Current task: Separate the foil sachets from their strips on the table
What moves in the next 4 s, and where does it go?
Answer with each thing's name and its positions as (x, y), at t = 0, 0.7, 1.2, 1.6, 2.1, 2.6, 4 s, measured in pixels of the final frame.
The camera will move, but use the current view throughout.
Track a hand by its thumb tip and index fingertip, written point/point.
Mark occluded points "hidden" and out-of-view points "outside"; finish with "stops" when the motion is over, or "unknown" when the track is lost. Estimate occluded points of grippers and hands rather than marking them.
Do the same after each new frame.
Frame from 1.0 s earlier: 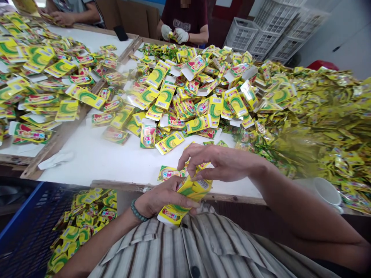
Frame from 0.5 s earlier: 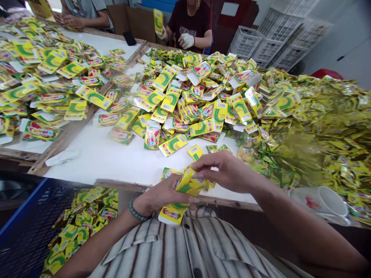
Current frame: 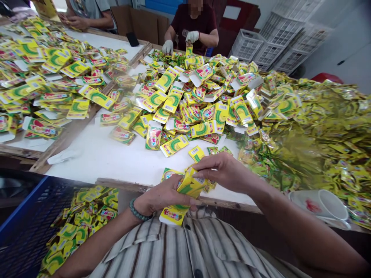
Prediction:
yellow-green carton: (183, 197) (181, 195) (182, 198) (182, 198) (181, 196) (181, 196) (186, 189)
left hand: (199, 204)/(200, 197) (199, 199)/(197, 194) (199, 203)/(199, 198) (199, 206)/(198, 199) (198, 203)/(198, 195) (199, 198)/(198, 194) (189, 177)/(189, 174)
right hand: (194, 175)/(189, 175) (194, 173)/(187, 172) (193, 177)/(187, 176) (192, 179)/(187, 178) (194, 176)/(187, 173) (196, 186)/(186, 169) (196, 172)/(190, 164)

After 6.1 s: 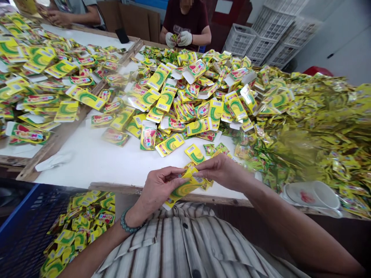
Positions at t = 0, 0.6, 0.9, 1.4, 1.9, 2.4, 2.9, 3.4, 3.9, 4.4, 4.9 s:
yellow-green carton: (183, 186) (181, 185) (177, 193) (175, 189) (172, 193) (187, 177) (185, 150) (187, 154) (180, 162) (187, 159) (195, 157)
left hand: (189, 179)/(187, 172) (187, 175)/(185, 170) (187, 176)/(184, 172) (183, 171)/(181, 164) (181, 171)/(179, 168) (178, 179)/(185, 164) (187, 154)/(180, 157) (186, 147)/(192, 151) (180, 144)/(189, 148) (194, 151)/(193, 149) (202, 165)/(197, 158)
right hand: (194, 175)/(191, 178) (194, 177)/(186, 165) (191, 185)/(182, 168) (191, 181)/(184, 170) (186, 177)/(179, 171) (191, 166)/(186, 168) (192, 168)/(195, 153) (185, 175)/(183, 166) (180, 179)/(179, 169) (187, 175)/(192, 159) (217, 160)/(221, 160)

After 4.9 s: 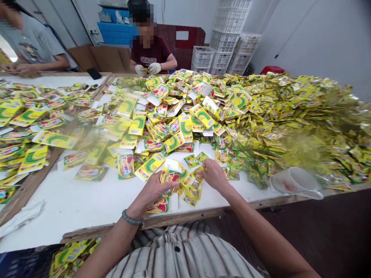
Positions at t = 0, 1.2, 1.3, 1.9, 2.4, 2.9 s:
yellow-green carton: (172, 175) (164, 189) (162, 187) (159, 189) (156, 185) (152, 188)
green foil sachet: (191, 161) (190, 162) (190, 161) (174, 171) (162, 173) hidden
left hand: (179, 182)/(176, 175) (170, 182)/(169, 171) (169, 181)/(168, 172) (169, 188)/(169, 174) (165, 184)/(164, 172) (159, 188)/(161, 176)
right hand: (200, 171)/(203, 170) (190, 164)/(196, 162) (189, 163)/(194, 164) (173, 175)/(187, 176) (167, 173)/(167, 173) (159, 175)/(160, 183)

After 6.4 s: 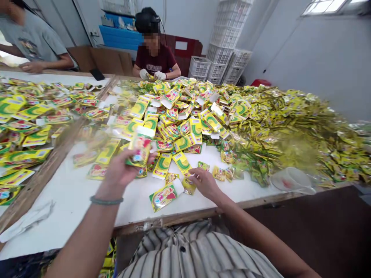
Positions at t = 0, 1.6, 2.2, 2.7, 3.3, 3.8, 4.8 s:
yellow-green carton: (163, 197) (184, 177) (174, 182) (175, 184) (172, 179) (174, 181) (171, 183)
green foil sachet: (203, 166) (209, 166) (191, 170) (186, 172) hidden hidden hidden
yellow foil sachet: (189, 185) (189, 185) (189, 185) (189, 185) (190, 183) (196, 166) hidden
left hand: (139, 150)/(145, 145) (188, 180)/(183, 175) (181, 176)/(180, 170) (181, 180)/(181, 170) (178, 174)/(175, 165) (179, 175)/(178, 166) (177, 170)/(177, 164)
right hand: (190, 176)/(189, 174) (203, 163)/(202, 163) (189, 172)/(192, 166) (187, 179)/(186, 164) (191, 189)/(191, 182) (194, 168)/(200, 174) (178, 175)/(180, 162)

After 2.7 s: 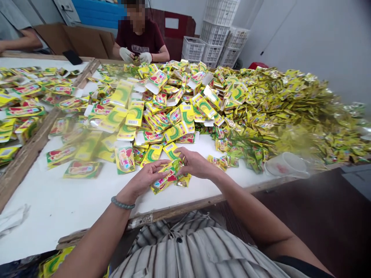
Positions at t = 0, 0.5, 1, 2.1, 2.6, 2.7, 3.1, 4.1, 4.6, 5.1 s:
yellow-green carton: (165, 177) (162, 172) (164, 174) (160, 176) (150, 180) hidden hidden hidden hidden hidden
yellow-green carton: (172, 151) (172, 151) (172, 151) (172, 151) (172, 151) (172, 151) (172, 151) (178, 162) (176, 170) (177, 179)
yellow foil sachet: (184, 179) (183, 174) (188, 157) hidden hidden hidden hidden hidden hidden hidden
yellow foil sachet: hidden hidden hidden (218, 163) (218, 163) (218, 163) (210, 151) (199, 158) (197, 150) (203, 157)
left hand: (171, 173)/(172, 161) (167, 166)/(165, 156) (169, 167)/(168, 158) (166, 163)/(168, 156) (154, 169)/(153, 166) unknown
right hand: (178, 171)/(177, 155) (184, 180)/(184, 173) (185, 158)/(193, 165) (168, 167)/(170, 154) (176, 169)/(179, 153) (198, 155)/(200, 145) (207, 156)/(206, 150) (199, 158)/(198, 153) (198, 151)/(197, 149) (207, 161)/(206, 156)

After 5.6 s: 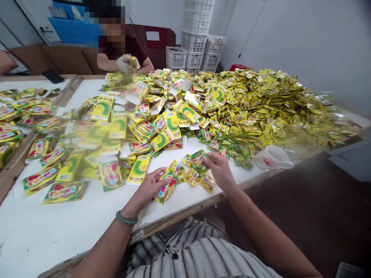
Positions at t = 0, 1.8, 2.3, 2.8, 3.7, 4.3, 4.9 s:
yellow-green carton: (166, 187) (133, 180) hidden hidden hidden hidden hidden
yellow-green carton: (139, 169) (139, 169) (140, 163) (147, 161) (158, 171) (161, 183) (160, 181)
left hand: (174, 178)/(171, 170) (130, 177)/(129, 174) (144, 168)/(133, 165) (155, 170)/(146, 156) (157, 169)/(154, 163) (163, 176)/(159, 175) (164, 177)/(161, 166)
right hand: (200, 158)/(199, 159) (173, 171)/(173, 162) (176, 180)/(173, 167) (173, 179)/(175, 176) (169, 183)/(161, 178) (171, 168)/(173, 169) (198, 171)/(202, 168)

